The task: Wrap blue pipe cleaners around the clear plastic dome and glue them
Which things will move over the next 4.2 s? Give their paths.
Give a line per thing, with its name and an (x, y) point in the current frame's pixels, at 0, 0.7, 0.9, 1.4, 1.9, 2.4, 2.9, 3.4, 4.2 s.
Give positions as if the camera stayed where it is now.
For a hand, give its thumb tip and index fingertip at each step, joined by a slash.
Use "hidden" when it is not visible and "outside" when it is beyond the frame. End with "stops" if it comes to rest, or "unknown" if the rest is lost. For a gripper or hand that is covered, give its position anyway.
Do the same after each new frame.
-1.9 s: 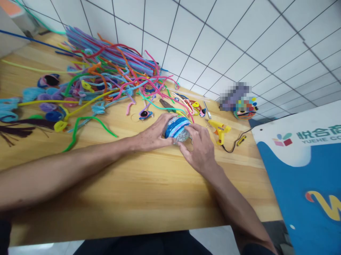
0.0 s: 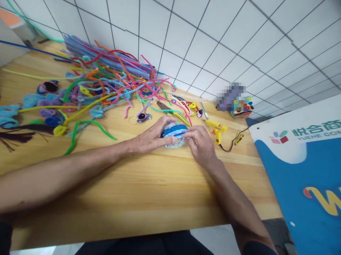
right hand: (188, 136)/(180, 137) (187, 137)/(178, 138) (186, 136)/(180, 137) (187, 136)/(181, 138) (185, 136)/(181, 136) (186, 137)/(184, 141) (180, 140)/(178, 131) (171, 143)/(179, 128) (172, 144)/(177, 129)

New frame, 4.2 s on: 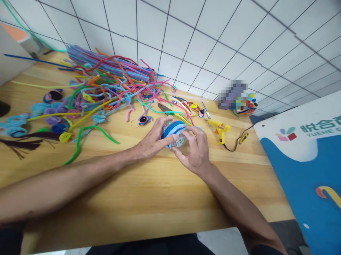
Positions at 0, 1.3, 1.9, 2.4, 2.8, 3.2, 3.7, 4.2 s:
right hand: (174, 146)/(179, 130) (174, 147)/(176, 131) (175, 145)/(181, 130) (176, 145)/(180, 131) (177, 145)/(180, 131) (181, 141)/(187, 127) (219, 138)/(221, 143) (213, 130)/(215, 130)

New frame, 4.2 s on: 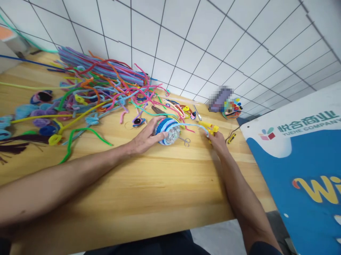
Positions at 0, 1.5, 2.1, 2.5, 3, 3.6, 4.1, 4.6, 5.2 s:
yellow hot glue gun: (209, 130) (188, 142) (188, 143) (188, 144) (189, 143) stops
right hand: (204, 131)/(206, 132) (190, 148)/(186, 140) stops

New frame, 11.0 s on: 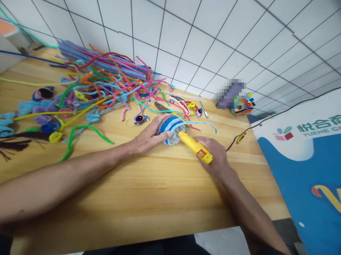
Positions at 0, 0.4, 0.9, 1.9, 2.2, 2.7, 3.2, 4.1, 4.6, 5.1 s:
yellow hot glue gun: (196, 147) (196, 147) (197, 147) (197, 147) (199, 144) (233, 123) (229, 124) (220, 126) stops
right hand: (196, 148)/(191, 141) (196, 148)/(191, 141) (196, 148)/(191, 141) (196, 149)/(191, 142) (197, 148)/(193, 141) (220, 129)/(218, 127) unknown

